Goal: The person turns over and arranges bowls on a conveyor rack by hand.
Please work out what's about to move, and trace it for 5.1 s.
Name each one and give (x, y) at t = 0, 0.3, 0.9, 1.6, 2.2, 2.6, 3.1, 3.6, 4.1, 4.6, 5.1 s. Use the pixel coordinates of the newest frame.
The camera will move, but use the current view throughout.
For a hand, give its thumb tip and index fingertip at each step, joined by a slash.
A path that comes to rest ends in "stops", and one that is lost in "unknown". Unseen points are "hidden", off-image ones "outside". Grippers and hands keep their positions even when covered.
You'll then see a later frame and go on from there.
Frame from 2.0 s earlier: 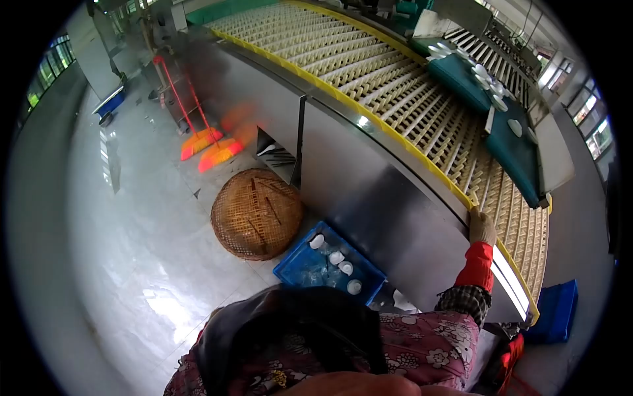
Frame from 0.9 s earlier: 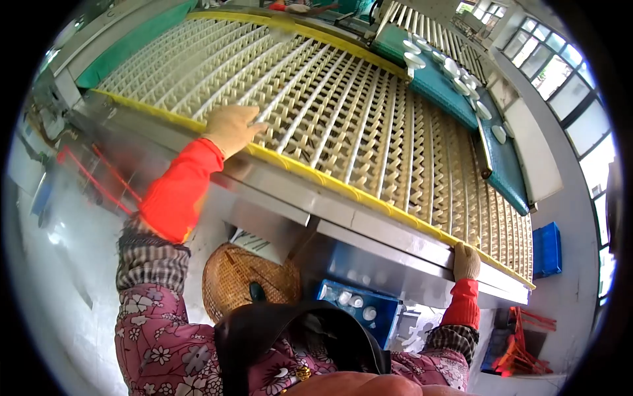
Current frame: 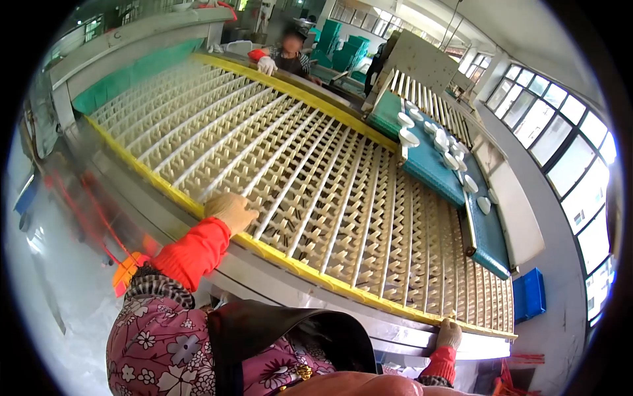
left hand: (255, 214)/(242, 206) (268, 216)/(254, 209) (307, 222)/(309, 231) (313, 260)/(314, 253) (322, 241)/(315, 246) (326, 250)/(323, 252) (335, 259)/(330, 256) (343, 260)/(329, 258) (350, 262)/(333, 261) (359, 265)/(342, 265) (366, 271)/(350, 270)
right hand: (447, 318)/(444, 326) (451, 317)/(448, 326) (371, 205)/(356, 174) (330, 197)/(305, 194) (322, 210)/(312, 212) (316, 228)/(316, 216) (325, 227)/(320, 222) (329, 235)/(326, 227) (331, 242)/(328, 231) (338, 245)/(335, 235) (351, 239)/(343, 242)

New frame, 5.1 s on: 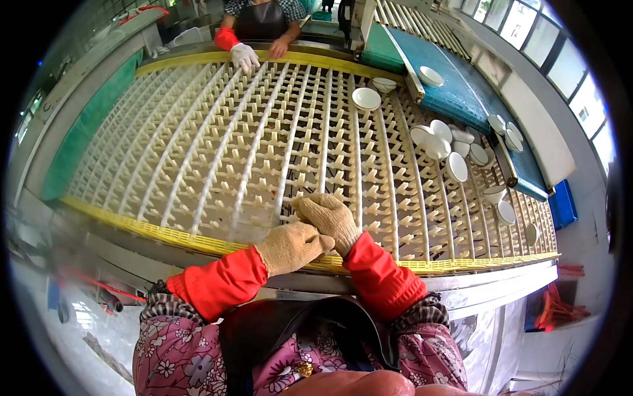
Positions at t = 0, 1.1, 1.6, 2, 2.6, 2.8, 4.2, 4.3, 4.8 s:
white bowl: hidden hidden (452, 161) (357, 189) (323, 154) (323, 154) (300, 152) stops
white bowl: (436, 147) (432, 160) (429, 163) (429, 163) (435, 166) (427, 166) (346, 183) stops
left hand: (331, 247)/(314, 247) (349, 242)/(347, 246) (355, 233)/(350, 239) (368, 240)/(362, 241) (374, 226)/(368, 230) (373, 226)/(366, 233) (324, 175)/(321, 157) stops
right hand: (301, 204)/(297, 210) (436, 159)/(447, 152) (439, 161)/(442, 165) (362, 196)/(359, 174) (418, 182)/(426, 178) (421, 172)/(423, 170) (447, 181)/(449, 163) (448, 181)/(449, 162) (483, 189)/(482, 189)

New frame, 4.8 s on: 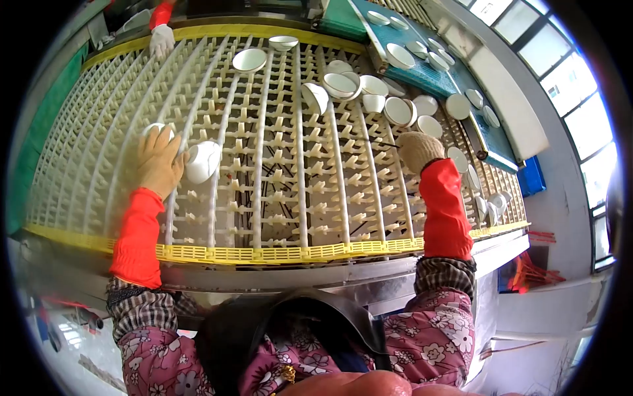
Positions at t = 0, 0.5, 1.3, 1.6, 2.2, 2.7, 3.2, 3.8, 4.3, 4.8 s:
white bowl: (315, 97) (315, 97) (320, 101) (262, 106) (235, 193) (241, 104) (247, 117) stops
white bowl: (456, 159) (454, 190) (447, 183) (445, 186) (292, 136) (278, 143) stops
white bowl: hidden hidden hidden hidden hidden hidden hidden hidden (397, 102) (370, 180)
left hand: (181, 153)/(177, 137) (178, 151)/(173, 143) (316, 85)/(303, 81) (244, 63)/(242, 61) (261, 167)/(254, 163) (282, 112)/(269, 93) (372, 124)/(358, 112) (370, 104)/(360, 106) (390, 118)/(384, 109) (379, 171)/(368, 157)
right hand: (402, 148)/(401, 148) (429, 201)/(445, 182) (437, 194)/(442, 198) (438, 194)/(441, 197) (374, 154)/(375, 140) (429, 178)/(427, 171) (426, 183)/(424, 172) (426, 187)/(423, 179) (429, 192)/(425, 180) (436, 192)/(430, 183)

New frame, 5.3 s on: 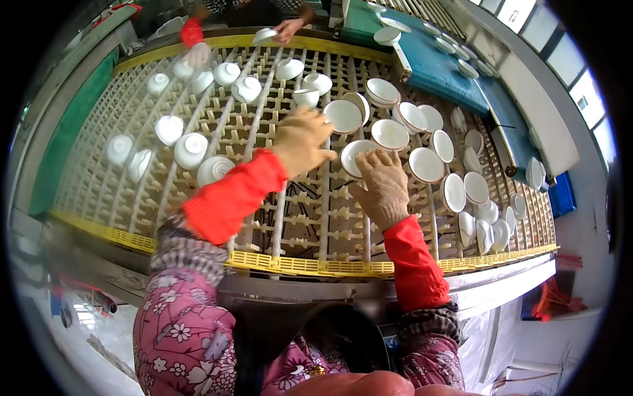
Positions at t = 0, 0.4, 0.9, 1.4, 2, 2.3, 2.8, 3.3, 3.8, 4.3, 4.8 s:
white bowl: (342, 117) (343, 115) (235, 117) (231, 127) stops
white bowl: (360, 158) (372, 171) (320, 126) (284, 142) (284, 142) (284, 142) (284, 142) (284, 142) (286, 137) (279, 139) (279, 139)
white cup: (306, 98) (306, 98) (306, 98) (311, 95) (273, 177) (261, 236) stops
white bowl: (390, 135) (390, 135) (390, 135) (388, 134) (391, 172) (350, 135) (317, 170) stops
white bowl: (358, 107) (358, 107) (358, 107) (358, 107) (358, 107) (358, 107) (358, 107) (353, 111) (313, 115) stops
white bowl: (426, 164) (426, 164) (426, 164) (426, 164) (426, 164) (426, 164) (427, 168) (427, 167) (417, 177) (346, 130) (346, 130)
white bowl: (453, 192) (453, 192) (453, 192) (453, 192) (453, 192) (453, 192) (453, 192) (453, 192) (456, 193) (460, 195) (465, 197)
left hand: (334, 157)/(321, 133) (341, 129)/(330, 123) (217, 125)/(209, 121) (314, 103)/(306, 88) (282, 156)/(290, 157) (273, 215)/(273, 214) (338, 136)/(321, 126) (344, 94)/(337, 94) (298, 159)/(291, 149) (373, 209)/(367, 179) (433, 155)/(430, 148)
right hand: (356, 184)/(361, 158) (366, 189)/(376, 196) (332, 145)/(331, 127) (387, 153)/(395, 134) (387, 177)/(392, 177) (368, 157)/(369, 144) (416, 187)/(422, 186) (412, 185)/(424, 186) (422, 174)/(423, 162) (455, 186)/(462, 173) (462, 197)/(467, 189)

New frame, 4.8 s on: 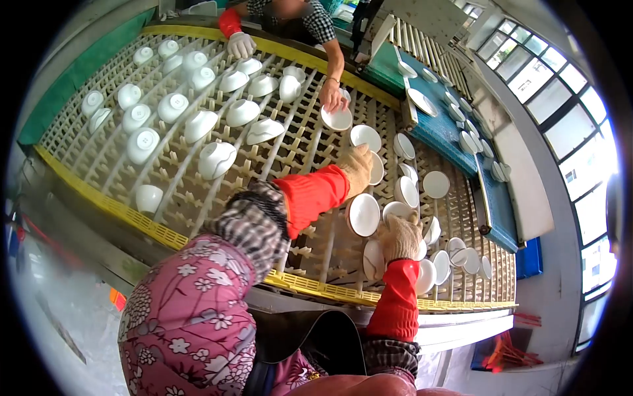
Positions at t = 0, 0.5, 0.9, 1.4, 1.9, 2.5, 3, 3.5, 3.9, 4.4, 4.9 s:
white bowl: (363, 214) (363, 214) (363, 214) (363, 214) (322, 198) (239, 211) stops
white bowl: (373, 168) (302, 193) (159, 148) (164, 161) stops
white bowl: (398, 213) (379, 216) (330, 237) (192, 200) (196, 206) (199, 212) (193, 207) stops
white bowl: (407, 192) (407, 192) (407, 192) (407, 192) (407, 192) (407, 192) (407, 192) (399, 189) (341, 186) (277, 180) (277, 180)
white bowl: hidden hidden hidden hidden hidden hidden (420, 273) (416, 272) (417, 261) (428, 233) (333, 166)
left hand: (356, 174)/(357, 167) (304, 190)/(313, 177) (157, 134)/(153, 133) (162, 152)/(151, 155) (222, 196)/(198, 173) (222, 172)/(204, 170) (400, 266)/(414, 241) (394, 212)/(385, 200) (340, 203)/(350, 160) (296, 127)/(274, 104) (296, 165)/(279, 139)
right hand: (381, 225)/(391, 219) (377, 228)/(377, 231) (332, 243)/(330, 242) (242, 214)/(237, 192) (316, 208)/(324, 209) (385, 229)/(387, 214) (436, 253)/(435, 253) (422, 260)/(432, 262) (415, 267)/(419, 254) (441, 225)/(443, 203) (414, 208)/(416, 194)

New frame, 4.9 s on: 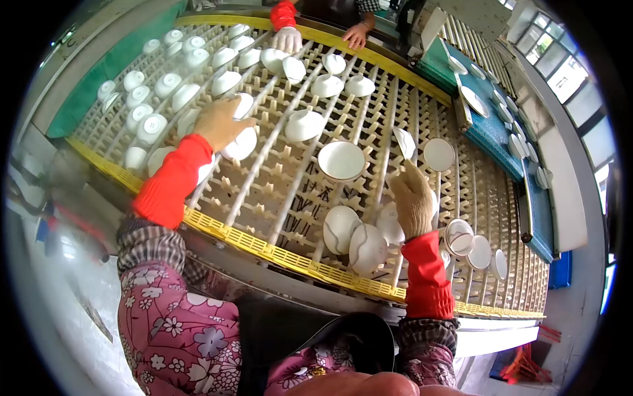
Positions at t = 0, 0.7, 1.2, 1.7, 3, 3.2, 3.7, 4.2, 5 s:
white bowl: (341, 160) (319, 175) (253, 179) stops
white cup: (461, 242) (457, 233) (452, 218) (330, 154) stops
white bowl: hidden hidden (454, 244) (443, 236) (385, 174) stops
white bowl: (438, 154) (438, 154) (438, 154) (438, 154) (438, 154) (438, 154) (440, 150) (421, 137) (355, 126)
white bowl: (479, 251) (479, 251) (479, 251) (479, 251) (479, 251) (479, 250) (479, 244) (480, 238) (472, 227)
left hand: (256, 125)/(243, 101) (325, 173)/(335, 161) (321, 208)/(321, 172) (365, 237)/(353, 211) (357, 207)/(359, 183) (375, 199)/(368, 169) (455, 184)/(451, 162) (425, 137)/(431, 127) (428, 172)/(423, 151)
right hand: (395, 178)/(405, 164) (449, 239)/(464, 225) (460, 210)/(459, 201) (444, 217)/(455, 201) (464, 220)/(470, 210) (467, 240)/(482, 225) (466, 244)/(477, 232) (472, 241)/(483, 225) (498, 222)/(495, 210)

